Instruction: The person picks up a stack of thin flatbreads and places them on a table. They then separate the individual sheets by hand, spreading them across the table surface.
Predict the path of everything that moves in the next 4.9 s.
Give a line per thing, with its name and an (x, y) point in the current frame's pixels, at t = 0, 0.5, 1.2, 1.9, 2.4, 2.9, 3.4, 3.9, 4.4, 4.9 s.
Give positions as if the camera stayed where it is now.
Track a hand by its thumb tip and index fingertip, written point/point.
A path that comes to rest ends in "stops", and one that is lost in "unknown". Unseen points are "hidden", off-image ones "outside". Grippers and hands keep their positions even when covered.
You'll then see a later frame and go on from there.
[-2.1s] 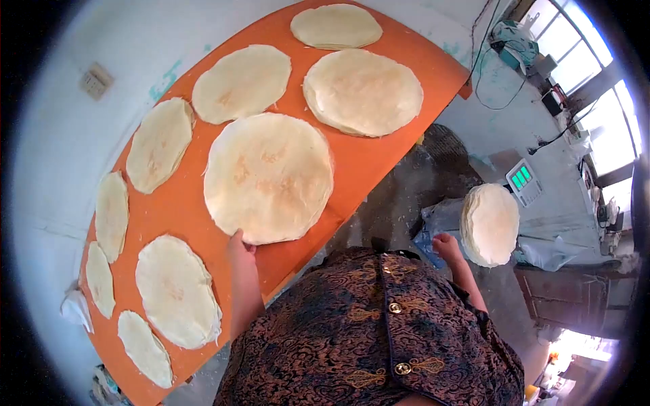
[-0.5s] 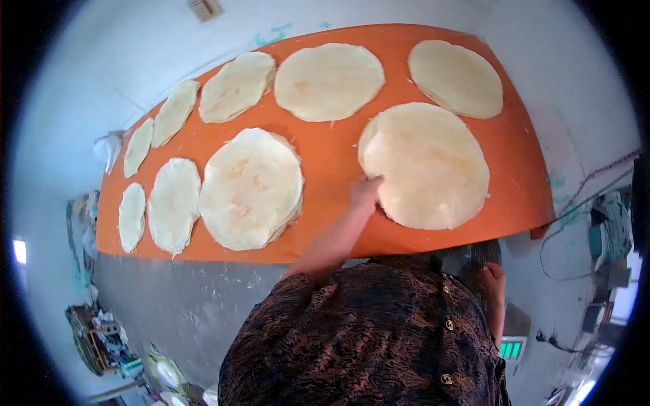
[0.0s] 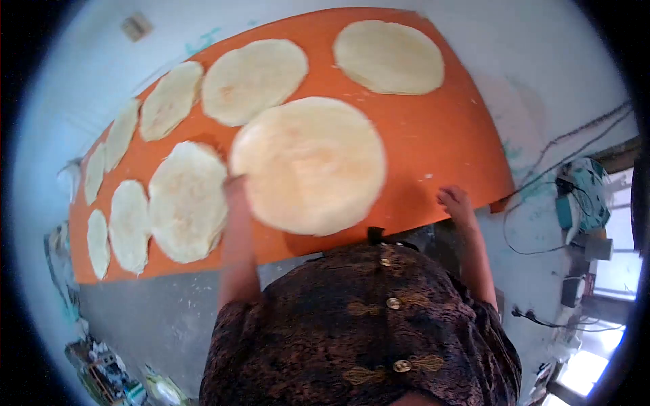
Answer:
stack of thin flatbreads: (389, 57) (389, 57) (390, 54) (426, 125) (420, 119) (296, 172) (291, 170) (293, 169) (293, 172) (299, 179)
left hand: (241, 179)/(245, 180) (293, 206)/(286, 204) (320, 199)/(320, 198) (362, 111)/(382, 112) (390, 110)/(389, 111) (238, 202)/(250, 181) (239, 194)/(254, 179) (250, 195)/(257, 183) (260, 202)/(258, 190) (258, 215)/(260, 207)
right hand: (442, 194)/(440, 193) (436, 92)/(432, 98) (420, 69)/(418, 74) (471, 153)/(463, 151) (470, 140)/(462, 134) (321, 118)/(320, 99) (292, 208)/(291, 196) (286, 206)/(292, 192) (290, 196)/(296, 192) (345, 60)/(342, 64)

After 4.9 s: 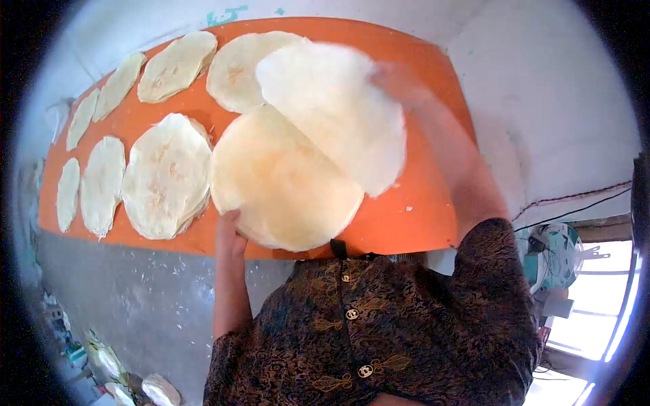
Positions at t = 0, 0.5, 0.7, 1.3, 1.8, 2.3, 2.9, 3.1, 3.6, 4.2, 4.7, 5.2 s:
stack of thin flatbreads: (284, 183) (293, 173) (295, 171) (292, 173) (291, 177) (288, 180) (287, 178) (288, 179) (278, 193) (294, 178) (291, 178) (288, 180)
thin flatbread sheet: (335, 112) (424, 43) (394, 52) stops
thin flatbread sheet: hidden hidden hidden hidden (406, 70) (395, 107) stops
thin flatbread sheet: hidden hidden hidden hidden hidden hidden hidden hidden (302, 162) (419, 81) (427, 111) (427, 111)
left hand: (236, 210)/(240, 201) (241, 210)/(242, 201) (245, 206)/(245, 196) (253, 194)/(262, 187) (235, 212)/(241, 206) (236, 204)/(250, 191) (250, 202)/(250, 193) (258, 205)/(254, 191) (245, 210)/(245, 202) (240, 217)/(244, 207) (258, 206)/(259, 198) (245, 221)/(250, 215)
right hand: (368, 81)/(362, 83) (424, 31)/(426, 32) (384, 82)/(384, 81) (281, 199)/(277, 183) (459, 32)/(458, 32) (355, 147)/(357, 137) (271, 216)/(267, 202) (276, 216)/(278, 211) (310, 178)/(313, 173) (464, 108)/(466, 101) (275, 223)/(277, 199) (416, 100)/(417, 90)

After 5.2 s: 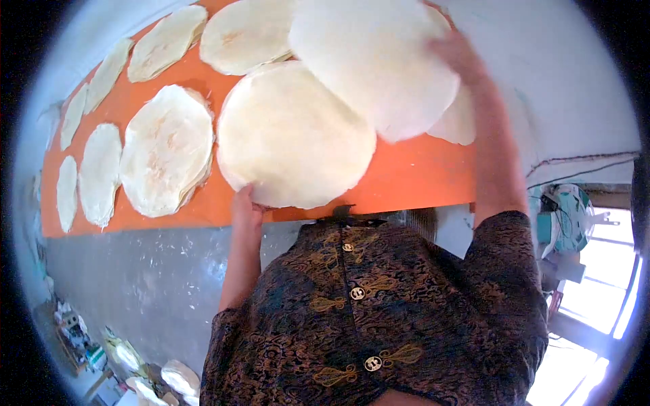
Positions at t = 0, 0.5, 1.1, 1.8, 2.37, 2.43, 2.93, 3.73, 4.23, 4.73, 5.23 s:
stack of thin flatbreads: (292, 137) (300, 133) (296, 128) (415, 127) (413, 124) (413, 124) (413, 124) (413, 124) (413, 124) (413, 124) hidden
thin flatbread sheet: (374, 59) (461, 136) (460, 172) (460, 172) (460, 172) (460, 172) hidden hidden hidden hidden hidden
thin flatbread sheet: hidden hidden hidden hidden hidden hidden (271, 134) outside outside stops
thin flatbread sheet: hidden hidden hidden hidden hidden hidden hidden hidden (280, 125) (395, 7) (368, 49)
left hand: (250, 183)/(255, 177) (250, 179)/(257, 173) (239, 180)/(239, 182) (236, 159)/(238, 157) (238, 153)/(250, 146) (241, 156)/(249, 149) (249, 165)/(249, 154) (240, 161)/(249, 155) (246, 151)/(251, 144) (230, 176)/(232, 168) (225, 158)/(231, 149)
right hand: (426, 46)/(425, 38) (430, 156)/(440, 141) (335, 109)/(335, 111) (361, 154)/(367, 137) (279, 177)/(279, 152) (282, 175)/(279, 151) (290, 158)/(286, 154) (350, 13)/outside (279, 162)/(275, 157) outside (286, 118)/(286, 87)

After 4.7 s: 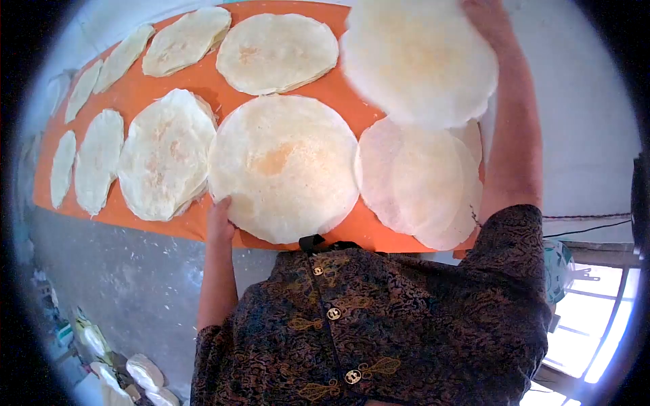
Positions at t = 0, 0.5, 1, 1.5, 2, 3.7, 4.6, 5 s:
stack of thin flatbreads: (283, 168) (281, 171) (284, 166) (238, 137) (222, 166) (208, 157) (189, 159) (283, 64)
thin flatbread sheet: (418, 59) (383, 98) (383, 98) hidden hidden hidden hidden hidden
thin flatbread sheet: hidden hidden hidden (347, 101) (383, 79) hidden (302, 77) hidden
thin flatbread sheet: hidden hidden hidden hidden hidden (200, 108) (229, 221) (229, 221)
left hand: (229, 198)/(231, 189) (228, 184)/(235, 174) (245, 184)/(246, 176) (182, 145)/(194, 136) (161, 183)/(171, 176) (155, 172)/(161, 166) (154, 159)/(163, 152) (149, 166)/(161, 169)
right hand: (468, 4)/(467, 3) (293, 155)/(298, 121) (262, 202)/(256, 185) (398, 46)/(394, 46) (513, 52)/(513, 63) (368, 50)/(368, 49) (174, 201)/(184, 178) (316, 25)/(327, 16)

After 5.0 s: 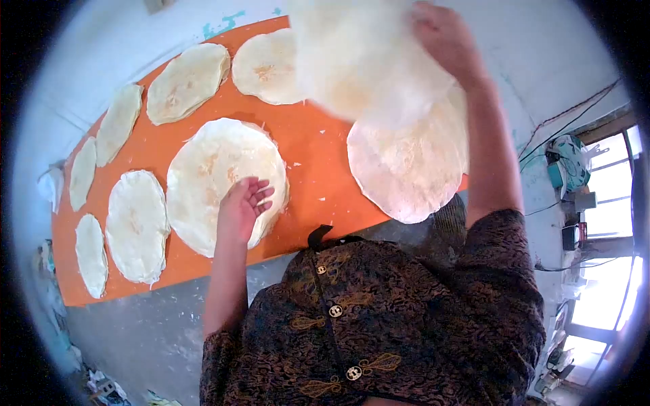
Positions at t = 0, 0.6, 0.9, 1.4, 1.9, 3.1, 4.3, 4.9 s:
stack of thin flatbreads: (368, 56) (397, 116) hidden hidden hidden hidden hidden hidden
stack of thin flatbreads: (266, 67) (266, 67) (266, 67) (273, 49) (141, 87) (153, 235) (205, 202) (195, 198)
thin flatbread sheet: hidden hidden hidden hidden hidden (132, 261) outside (311, 34)
left hand: (244, 181)/(256, 181) (223, 240)/(232, 237) (213, 252)/(221, 248) (219, 223)/(226, 221) (196, 167)/(208, 158) (152, 254)/(164, 238) (157, 243)/(165, 238) (157, 237)/(163, 227)
right hand: (412, 26)/(410, 19) (342, 134)/(343, 128) (327, 79)/(329, 84) (316, 53)/(317, 53) outside/(193, 4) (184, 254)/(180, 235) outside (182, 220)/(176, 195)

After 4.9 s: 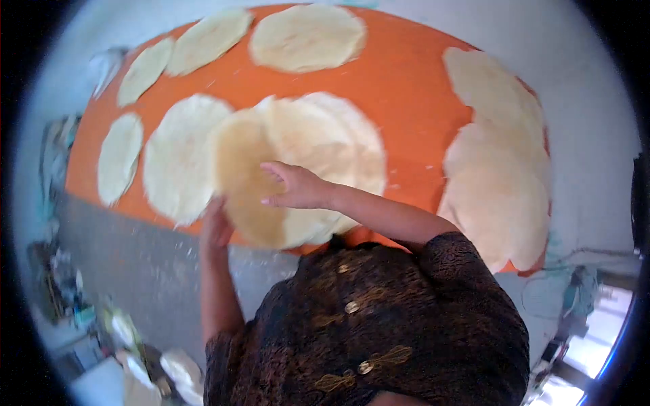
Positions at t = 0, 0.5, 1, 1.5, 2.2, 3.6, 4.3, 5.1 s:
stack of thin flatbreads: (282, 171) (273, 177) (281, 179) (267, 173) (280, 176) (278, 174) (283, 172) (283, 178)
thin flatbread sheet: hidden hidden (272, 170) (354, 133) (473, 126) stops
thin flatbread sheet: hidden hidden hidden hidden hidden (496, 42) (435, 60) (435, 60)
left hand: (222, 194)/(232, 185) (225, 193)/(234, 180) (240, 196)/(250, 186) (213, 200)/(220, 195) (222, 196)/(229, 183) (219, 201)/(222, 194) (246, 201)/(246, 182) (252, 200)/(252, 183)
right hand: (270, 197)/(270, 163) (238, 212)/(246, 188) (243, 181)/(255, 173) (399, 112)/(400, 113) (342, 143)/(344, 125) (518, 13)/(517, 12) (241, 191)/(247, 174) (257, 183)/(259, 178)

